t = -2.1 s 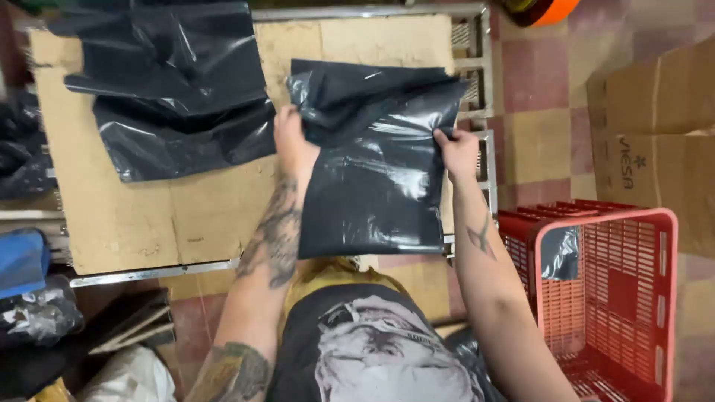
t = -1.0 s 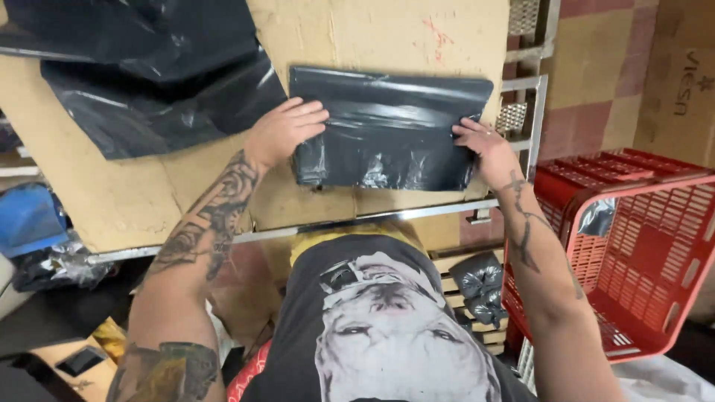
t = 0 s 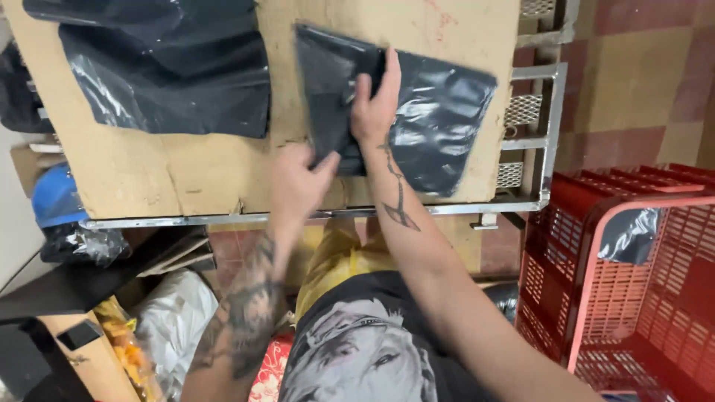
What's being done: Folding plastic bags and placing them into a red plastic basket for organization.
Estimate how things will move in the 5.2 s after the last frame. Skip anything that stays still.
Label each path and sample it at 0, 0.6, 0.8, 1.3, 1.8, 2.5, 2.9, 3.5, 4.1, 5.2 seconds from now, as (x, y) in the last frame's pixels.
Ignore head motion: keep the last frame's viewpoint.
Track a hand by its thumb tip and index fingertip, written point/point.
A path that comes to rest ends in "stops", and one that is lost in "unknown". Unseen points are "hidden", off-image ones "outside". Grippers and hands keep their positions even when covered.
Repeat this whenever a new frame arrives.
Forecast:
black plastic bag: (402, 109) (430, 122) (430, 125) (427, 119) stops
black plastic bag: (162, 61) (162, 61) (162, 61) (156, 39) (117, 52) (219, 140) (209, 273) (230, 111) (187, 66) (225, 117)
left hand: (334, 156)/(319, 171) (424, 154)/(408, 120) (407, 170)/(402, 132) (216, 145)/(214, 92) (208, 147)/(207, 113) (212, 241)/(171, 236) (88, 399)/(82, 367) (114, 106)/(103, 102) (98, 58)/(99, 41) (190, 165)/(134, 153)
right hand: (366, 76)/(391, 51) (417, 110)/(395, 73) (394, 101)/(389, 60) (348, 196)/(350, 193) (263, 158)/(257, 163) (335, 215)/(356, 173) (449, 255)/(429, 222) (295, 53)/(332, 23) (258, 7)/outside (187, 111)/(193, 64)

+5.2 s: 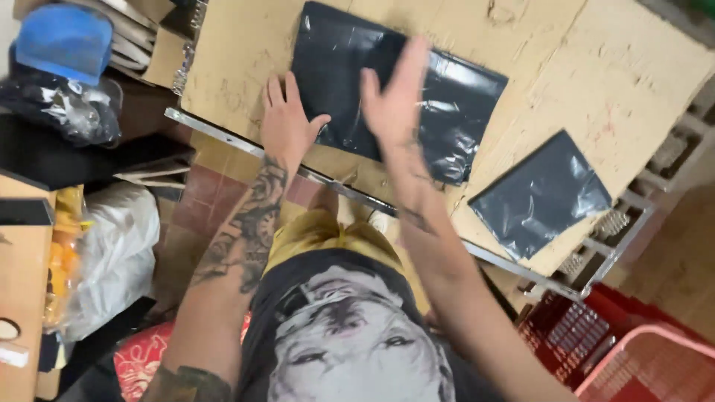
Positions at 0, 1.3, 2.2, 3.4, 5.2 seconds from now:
black plastic bag: (397, 95) (396, 122) (540, 191) (511, 186) (619, 336)
left hand: (329, 116)/(287, 74) (358, 129)/(347, 94) (496, 209)/(479, 200) (502, 195)/(505, 153) (462, 278)/(444, 273)
right hand: (370, 70)/(414, 38) (426, 112)/(444, 102) (572, 176)/(590, 154) (516, 187)/(547, 144) (663, 355)/(675, 359)

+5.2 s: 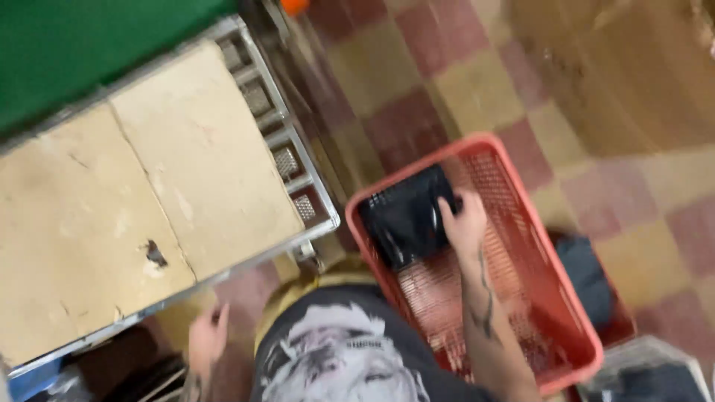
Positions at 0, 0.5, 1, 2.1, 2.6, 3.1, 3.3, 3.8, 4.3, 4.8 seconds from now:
black plastic bag: (408, 217) (393, 228) (393, 228) (393, 228) (393, 228) (405, 214) (410, 209) (412, 211) (416, 201) (414, 202)
left hand: (227, 301)/(228, 306) (179, 310)/(185, 310) (101, 282)/(82, 272) (84, 307)/(68, 298) (92, 285)/(82, 276) (311, 260)/(316, 254) (391, 252)/(397, 219) (380, 227)/(377, 209) (406, 223)/(404, 213) (369, 185)/(373, 173)

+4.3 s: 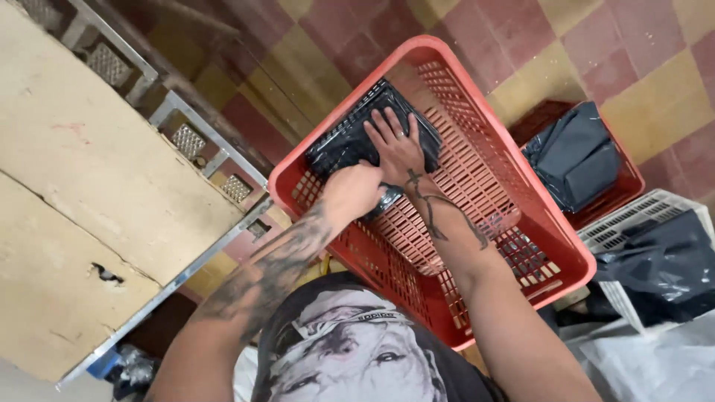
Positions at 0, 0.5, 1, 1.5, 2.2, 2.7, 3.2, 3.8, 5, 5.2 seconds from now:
black plastic bag: (372, 151) (373, 149) (371, 157) (356, 189) stops
left hand: (368, 178)/(364, 166) (303, 157)/(304, 139) (302, 164)/(300, 152) (262, 239)/(258, 214) (102, 324)/(89, 326) (74, 344)/(57, 344) (69, 348)/(52, 347) (69, 351)/(53, 349) (78, 344)/(62, 339) (77, 346)/(60, 341)
right hand: (364, 164)/(364, 123) (416, 169)/(424, 171) (365, 161)/(400, 164) (394, 199)/(393, 200) (195, 272)/(189, 229) (204, 281)/(194, 231) (219, 270)/(203, 218) stops

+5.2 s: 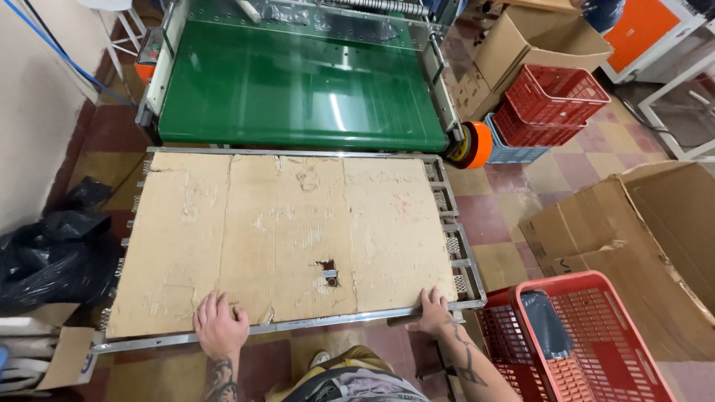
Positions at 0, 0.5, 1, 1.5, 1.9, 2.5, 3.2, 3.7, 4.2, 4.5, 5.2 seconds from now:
black plastic bag: (546, 324) (546, 324) (546, 324) (546, 324) (546, 324) (546, 324) (546, 324) (540, 315) (537, 316) (522, 321) (608, 317)
left hand: (236, 310)/(226, 295) (237, 310)/(227, 296) (236, 311)/(228, 296) (237, 312)/(228, 297) (238, 311)/(228, 296) (239, 313)/(229, 296) (390, 290)/(389, 278) (540, 351)/(526, 345) (542, 354)/(526, 347) (542, 352)/(527, 346) (539, 323)/(531, 325)
right hand: (406, 327)/(426, 289) (407, 328)/(426, 289) (406, 329)/(427, 289) (407, 328)/(427, 289) (406, 328)/(427, 288) (410, 326)/(427, 290) (533, 398)/(535, 393) (549, 329)/(561, 322) (540, 309)/(540, 295) (534, 310)/(529, 292) (618, 336)/(622, 322)

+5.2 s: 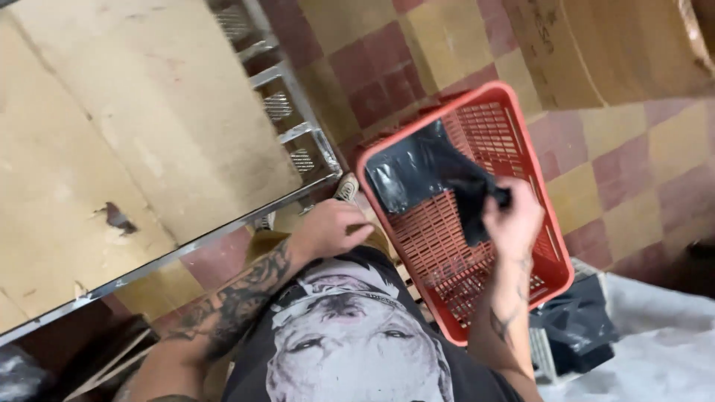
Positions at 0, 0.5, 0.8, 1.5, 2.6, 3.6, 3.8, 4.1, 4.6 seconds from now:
black plastic bag: (469, 195) (109, 196) (69, 216) (61, 226) (75, 200) (80, 188) (92, 193) (90, 196) (93, 207)
left hand: (373, 232)/(368, 230) (190, 208)/(205, 189) (63, 215)/(73, 211) (18, 228)/(70, 220) (23, 226)/outside (89, 241)/(56, 216) (75, 223)/(70, 215) (90, 177)/(65, 152) (86, 179)/(60, 176)
right hand: (491, 199)/(497, 185) (217, 192)/(222, 193) (138, 205)/(144, 189) (133, 211)/(134, 210) (186, 186)/(207, 171) (191, 187)/(176, 158) (218, 165)/(221, 153) (180, 239)/(195, 232) (169, 229)/(188, 241)

